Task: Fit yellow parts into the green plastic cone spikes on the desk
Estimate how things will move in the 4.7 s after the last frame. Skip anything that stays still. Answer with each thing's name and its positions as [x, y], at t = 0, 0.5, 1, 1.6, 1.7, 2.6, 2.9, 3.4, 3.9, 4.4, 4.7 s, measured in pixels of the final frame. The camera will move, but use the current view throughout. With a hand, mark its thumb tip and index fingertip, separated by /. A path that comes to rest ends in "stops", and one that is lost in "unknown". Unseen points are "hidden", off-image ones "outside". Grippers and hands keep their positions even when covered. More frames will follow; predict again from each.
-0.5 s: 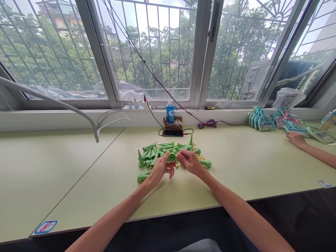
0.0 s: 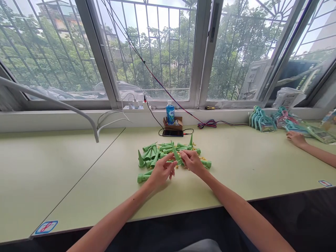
left hand: [178, 161]/[179, 156] [170, 153]/[173, 162] [172, 153]/[175, 167] [179, 163]/[175, 164] [179, 163]/[175, 164] [170, 153]/[179, 171] [172, 154]/[179, 170] [180, 166]/[178, 165] [172, 155]/[172, 164] [177, 160]/[173, 165] [180, 163]/[174, 159]

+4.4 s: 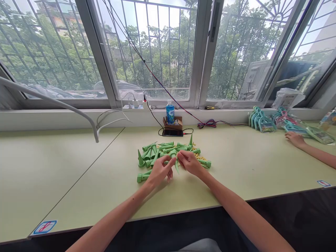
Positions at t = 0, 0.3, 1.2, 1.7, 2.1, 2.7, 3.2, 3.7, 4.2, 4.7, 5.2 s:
left hand: [177, 160]/[173, 165] [180, 163]/[174, 159] [170, 152]/[177, 164] [178, 164]/[178, 157] [172, 155]/[169, 156] [178, 162]/[175, 162] [178, 162]/[174, 157] [174, 156]/[171, 157] [174, 157]/[173, 162] [175, 158]/[175, 154] [174, 154]/[174, 164]

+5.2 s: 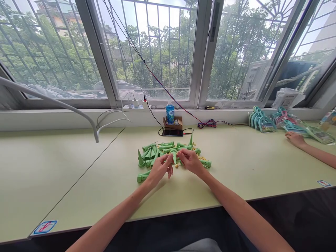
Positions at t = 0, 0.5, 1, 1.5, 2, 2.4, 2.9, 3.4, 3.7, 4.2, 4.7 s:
left hand: [174, 154]/[174, 164] [179, 163]/[177, 158] [172, 154]/[173, 164] [171, 154]/[178, 168] [180, 165]/[178, 162] [179, 165]/[179, 161] [177, 163]/[178, 160] [175, 158]/[173, 154] [173, 155]/[172, 162] [179, 163]/[175, 158] [170, 153]/[172, 159]
right hand: [178, 153]/[178, 160] [180, 151]/[183, 164] [180, 150]/[180, 159] [178, 154]/[180, 163] [178, 153]/[185, 164] [178, 153]/[185, 165] [178, 153]/[183, 164] [179, 151]/[181, 161] [178, 153]/[180, 160] [177, 153]/[183, 164] [180, 150]/[181, 159]

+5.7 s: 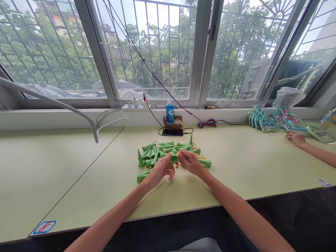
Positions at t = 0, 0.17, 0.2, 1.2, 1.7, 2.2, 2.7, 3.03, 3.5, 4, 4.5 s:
left hand: [172, 154]/[176, 162] [178, 161]/[177, 160] [179, 162]/[177, 159] [172, 154]/[176, 167] [180, 163]/[175, 163] [172, 153]/[175, 158] [170, 151]/[174, 158] [171, 151]/[174, 158] [169, 150]/[171, 156] [170, 151]/[172, 157] [174, 156]/[174, 154]

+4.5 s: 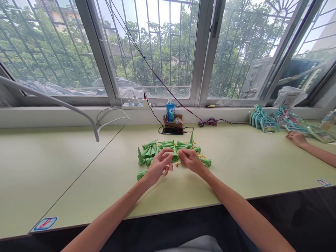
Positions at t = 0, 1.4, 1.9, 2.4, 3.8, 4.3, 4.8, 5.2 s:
green plastic cone spike with yellow fitting: [175, 155] [173, 157] [176, 158] [175, 151] [175, 152] [173, 148] [174, 149] [175, 152]
left hand: [174, 154]/[174, 153] [174, 152]/[180, 165] [182, 162]/[178, 165] [170, 149]/[173, 163] [180, 160]/[180, 157] [174, 155]/[174, 149] [174, 154]/[176, 149] [175, 156]/[177, 163]
right hand: [179, 152]/[183, 161] [176, 155]/[178, 161] [180, 148]/[184, 162] [180, 149]/[180, 157] [178, 150]/[184, 161] [176, 152]/[179, 157] [175, 156]/[180, 160] [174, 161]/[182, 164]

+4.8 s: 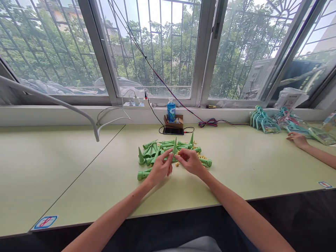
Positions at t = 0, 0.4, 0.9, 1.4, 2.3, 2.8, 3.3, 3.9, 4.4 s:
green plastic cone spike with yellow fitting: [175, 149] [175, 153] [175, 154] [176, 154] [175, 154] [174, 154] [174, 152] [171, 152] [165, 148]
left hand: [175, 154]/[176, 149] [175, 156]/[177, 163] [176, 158]/[178, 165] [176, 156]/[176, 163] [175, 157]/[176, 160] [175, 156]/[175, 161] [174, 153]/[175, 159] [174, 155]/[171, 155] [168, 151]/[165, 153]
right hand: [176, 156]/[180, 160] [174, 162]/[182, 164] [174, 162]/[182, 165] [173, 160]/[183, 165] [172, 164]/[179, 169] [172, 164]/[179, 169] [174, 161]/[180, 166] [180, 153]/[186, 161] [170, 169]/[168, 168]

